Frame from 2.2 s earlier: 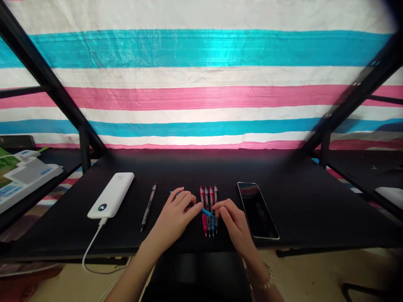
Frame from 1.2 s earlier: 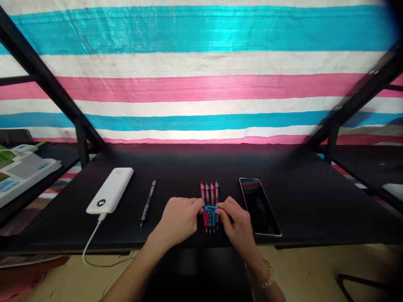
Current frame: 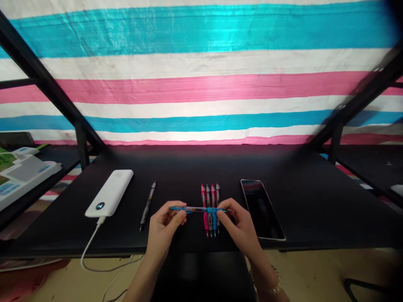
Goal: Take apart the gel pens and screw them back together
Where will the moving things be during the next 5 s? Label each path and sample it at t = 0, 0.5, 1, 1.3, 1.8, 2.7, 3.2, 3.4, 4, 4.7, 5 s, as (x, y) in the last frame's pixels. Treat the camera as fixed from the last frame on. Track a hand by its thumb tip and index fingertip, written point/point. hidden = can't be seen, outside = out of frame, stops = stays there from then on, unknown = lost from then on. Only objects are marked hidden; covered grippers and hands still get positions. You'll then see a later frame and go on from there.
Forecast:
left hand: (185, 209)/(185, 206) (184, 210)/(183, 205) (184, 210)/(183, 205) (183, 210)/(182, 205) (178, 207)/(178, 203) (177, 208)/(176, 204) (186, 212)/(187, 208) stops
right hand: (219, 209)/(218, 215) (218, 209)/(217, 215) (218, 209)/(217, 214) (219, 208)/(217, 215) (231, 210)/(233, 208) (236, 211)/(238, 209) (221, 211)/(220, 217) (221, 211)/(219, 213) (219, 212)/(219, 210) (218, 212)/(217, 216) (217, 213)/(218, 219)

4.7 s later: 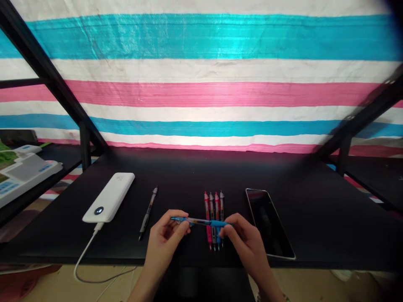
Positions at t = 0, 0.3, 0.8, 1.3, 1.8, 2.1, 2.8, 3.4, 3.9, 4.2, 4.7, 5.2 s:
blue gel pen: (201, 221) (201, 222) (200, 224) (204, 216) (179, 216) (177, 224) (177, 219) (161, 210) (153, 212) (154, 209) (155, 214) (155, 214)
left hand: (189, 221)/(187, 217) (188, 220)/(187, 217) (188, 221)/(188, 218) (195, 208)/(194, 201) (171, 195)/(163, 182) (174, 201)/(169, 189) (176, 196)/(170, 185) (160, 188)/(155, 179) (161, 194)/(163, 180) (162, 200)/(165, 187) (198, 221)/(210, 221) (188, 217)/(203, 217)
right hand: (223, 223)/(222, 227) (222, 224)/(222, 232) (223, 224)/(227, 242) (224, 223)/(223, 239) (229, 219)/(220, 225) (226, 222)/(219, 227) stops

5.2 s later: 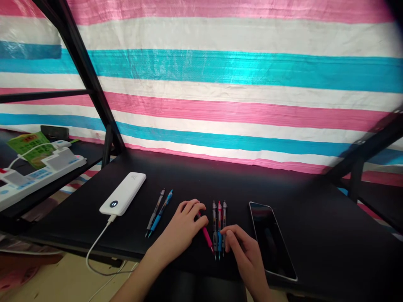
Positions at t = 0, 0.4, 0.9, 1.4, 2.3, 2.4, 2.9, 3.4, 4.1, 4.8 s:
pink gel pen: (203, 226) (204, 225) (206, 226) (206, 226) (206, 223) (206, 223) (205, 223) (205, 223) (211, 221) (211, 222)
left hand: (192, 221)/(206, 224) (200, 226)/(211, 225) (202, 225)/(207, 224) (192, 222)/(192, 217) (190, 219)/(189, 215) (191, 219)/(189, 215) (190, 218)/(189, 215) (190, 218)/(188, 214) (185, 215)/(184, 213) (184, 215)/(183, 213)
right hand: (228, 229)/(221, 236) (226, 230)/(222, 246) (225, 231)/(221, 234) (231, 227)/(231, 249) (230, 227)/(226, 234) (230, 227)/(225, 234) (228, 227)/(226, 235) (229, 227)/(225, 231) (246, 228)/(245, 227) (248, 231)/(247, 229)

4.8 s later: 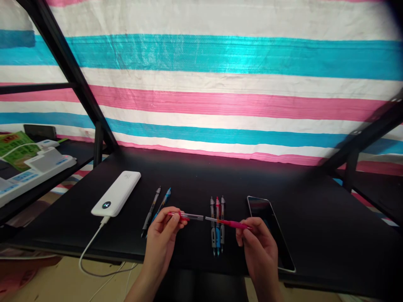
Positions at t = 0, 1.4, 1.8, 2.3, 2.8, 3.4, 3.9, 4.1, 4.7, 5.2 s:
pink gel pen: (208, 219) (202, 222) (202, 223) (201, 222) (202, 225) (207, 219) (179, 218) (176, 221) (180, 223) (179, 221)
left hand: (180, 213)/(179, 211) (186, 217)/(185, 214) (185, 217)/(185, 215) (185, 217)/(184, 215) (186, 219)/(185, 216) (192, 211)/(193, 208) (179, 199)/(172, 183) (176, 202)/(172, 186) (183, 200)/(178, 191) (180, 198)/(174, 190)
right hand: (246, 226)/(245, 224) (226, 228)/(223, 231) (227, 227)/(223, 230) (224, 228)/(223, 228) (227, 227)/(232, 253) (235, 223)/(236, 249) (233, 224)/(226, 243) (231, 225)/(226, 244) (227, 226)/(226, 246) (227, 227)/(226, 248)

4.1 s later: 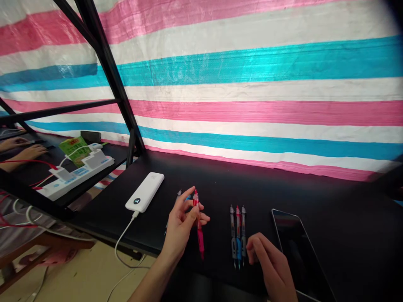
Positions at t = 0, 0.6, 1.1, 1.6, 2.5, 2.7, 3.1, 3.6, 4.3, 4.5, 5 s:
pink gel pen: (199, 223) (203, 225) (202, 224) (200, 221) (192, 200) (192, 200) (185, 213) stops
grey gel pen: (233, 236) (233, 236) (233, 236) (233, 236) (233, 236) (233, 236) (232, 235) (225, 230) stops
left hand: (199, 204)/(194, 189) (206, 204)/(200, 194) (202, 201)/(196, 193) (202, 201)/(198, 191) (192, 202)/(197, 193) (192, 202)/(196, 193) (224, 235)/(236, 237) (216, 227)/(231, 230) (220, 232)/(225, 240) stops
right hand: (254, 236)/(249, 257) (250, 237)/(248, 258) (250, 238)/(249, 260) (250, 238)/(250, 261) (250, 238)/(248, 260) (249, 238)/(249, 261) (256, 237)/(253, 258) (249, 237)/(242, 246) (246, 239)/(239, 244) stops

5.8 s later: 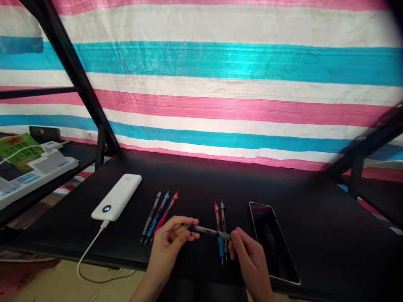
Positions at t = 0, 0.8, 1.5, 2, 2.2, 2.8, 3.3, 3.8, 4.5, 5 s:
left hand: (192, 226)/(192, 222) (189, 224)/(187, 221) (188, 223)/(188, 220) (187, 222)/(186, 219) (185, 220)/(184, 216) (180, 218)/(180, 216) (181, 219)/(180, 216) (191, 223)/(190, 221) stops
right hand: (232, 230)/(232, 254) (230, 232)/(227, 244) (230, 233)/(227, 245) (233, 235)/(230, 234) (240, 234)/(237, 233) (248, 233)/(245, 232) (246, 232)/(242, 233) (230, 236)/(227, 237) (232, 233)/(226, 241) (227, 236)/(225, 236)

